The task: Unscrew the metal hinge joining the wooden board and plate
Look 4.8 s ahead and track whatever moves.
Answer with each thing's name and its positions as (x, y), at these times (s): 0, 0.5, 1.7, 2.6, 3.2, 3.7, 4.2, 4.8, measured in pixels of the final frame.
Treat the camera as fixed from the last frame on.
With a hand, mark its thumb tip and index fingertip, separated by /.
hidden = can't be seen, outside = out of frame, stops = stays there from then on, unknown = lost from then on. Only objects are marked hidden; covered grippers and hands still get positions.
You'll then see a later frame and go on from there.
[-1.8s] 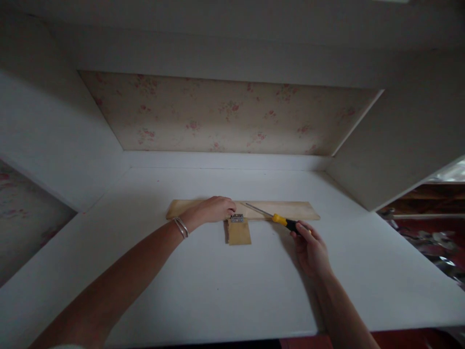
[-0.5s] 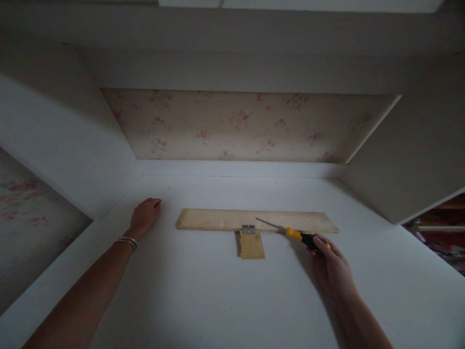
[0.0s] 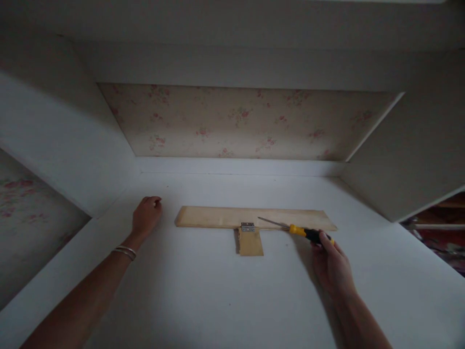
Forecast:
yellow and black screwdriver: (294, 229) (315, 238) (259, 207) (251, 207) (252, 206) (252, 206) (252, 206) (251, 202)
left hand: (160, 203)/(162, 200) (229, 247)/(229, 243) (244, 250)/(239, 235) (244, 253)/(244, 239) (244, 252)/(244, 239) (244, 253)/(244, 238) (238, 240)/(238, 236) (253, 206)/(261, 189)
right hand: (321, 234)/(321, 232) (355, 225)/(344, 224) (278, 184)/(268, 185) (248, 203)/(252, 188) (255, 202)/(252, 186) (254, 208)/(249, 195) (258, 206)/(254, 184) (262, 203)/(253, 187)

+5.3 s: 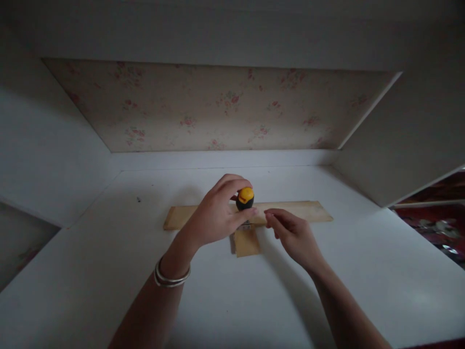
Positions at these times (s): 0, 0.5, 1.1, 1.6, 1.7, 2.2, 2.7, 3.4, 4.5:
yellow and black screwdriver: (244, 206) (238, 210) (235, 205) (240, 205) (239, 208) (247, 212) (243, 214) (246, 205) (241, 214)
left hand: (253, 208)/(255, 186) (241, 202)/(251, 188) (245, 201)/(242, 188) (242, 208)/(252, 186) (242, 211)/(249, 192) (258, 217)/(267, 194) (260, 220)/(258, 198) (249, 209)/(256, 196) (240, 209)/(260, 199)
right hand: (268, 216)/(264, 216) (262, 232)/(256, 231) (255, 241)/(254, 235) (256, 241)/(254, 236) (255, 242)/(254, 236) (256, 241)/(254, 236) (255, 242)/(254, 237) (256, 241)/(254, 235) (244, 218)/(257, 174)

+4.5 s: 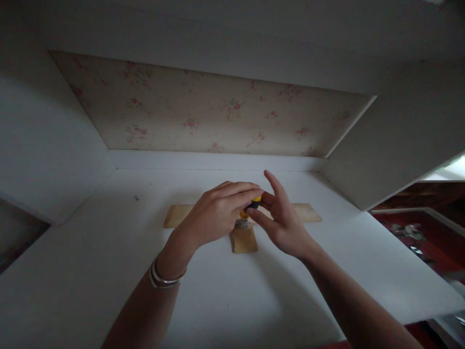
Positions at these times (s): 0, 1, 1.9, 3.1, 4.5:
left hand: (248, 204)/(266, 195) (257, 211)/(264, 198) (249, 208)/(261, 196) (252, 207)/(267, 201) (259, 213)/(271, 198)
right hand: (250, 212)/(263, 173) (245, 217)/(256, 184) (248, 218)/(255, 181) (250, 217)/(263, 175) (251, 219)/(258, 180)

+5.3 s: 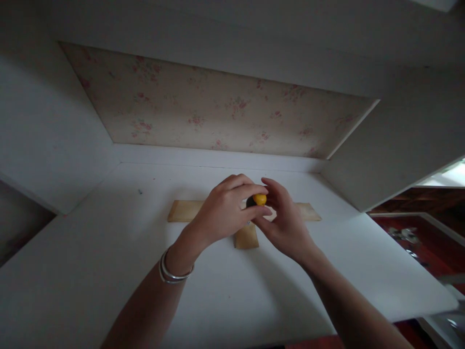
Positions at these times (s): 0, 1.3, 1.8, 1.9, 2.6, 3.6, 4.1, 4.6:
left hand: (269, 209)/(270, 193) (259, 203)/(266, 188) (259, 205)/(281, 191) (261, 205)/(280, 192) (269, 212)/(274, 195) (265, 204)/(274, 190) (268, 205)/(277, 190) (265, 204)/(272, 191)
right hand: (252, 214)/(262, 181) (257, 207)/(262, 180) (258, 212)/(268, 174) (258, 214)/(268, 174) (256, 215)/(264, 177) (258, 211)/(266, 174) (259, 212)/(275, 167) (255, 211)/(272, 169)

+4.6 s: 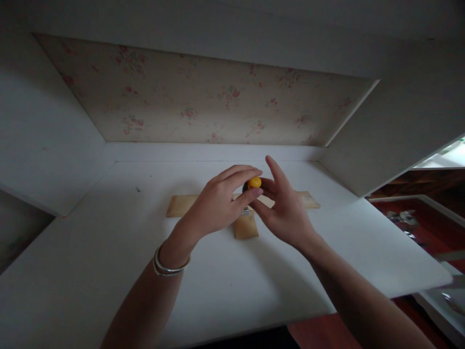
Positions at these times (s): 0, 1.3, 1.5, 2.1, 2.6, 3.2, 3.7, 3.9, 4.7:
yellow and black screwdriver: (249, 188) (250, 194) (257, 190) (254, 194) (252, 194) (254, 195) (256, 196) (265, 191) (256, 191)
left hand: (260, 193)/(266, 179) (268, 198)/(270, 179) (263, 194)/(276, 180) (269, 200)/(269, 185) (267, 199)/(271, 183) (264, 198)/(271, 181) (269, 203)/(270, 186) (268, 196)/(280, 186) (265, 198)/(272, 181)
right hand: (250, 201)/(266, 157) (251, 202)/(266, 160) (253, 204)/(269, 158) (252, 205)/(264, 161) (252, 206)/(260, 163) (256, 204)/(261, 165) (256, 204)/(253, 177) (256, 202)/(259, 168) (257, 206)/(262, 171)

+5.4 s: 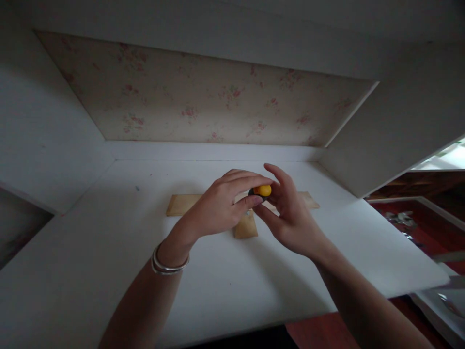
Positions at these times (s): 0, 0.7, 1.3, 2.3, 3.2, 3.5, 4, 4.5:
left hand: (260, 199)/(275, 184) (271, 202)/(273, 184) (267, 195)/(281, 183) (236, 213)/(238, 212) (238, 216)/(238, 218) stops
right hand: (255, 208)/(264, 168) (254, 206)/(263, 170) (257, 203)/(266, 168) (263, 193)/(270, 186) (258, 193)/(260, 186) (255, 187)/(260, 185) (258, 189)/(246, 181) (257, 189)/(246, 178)

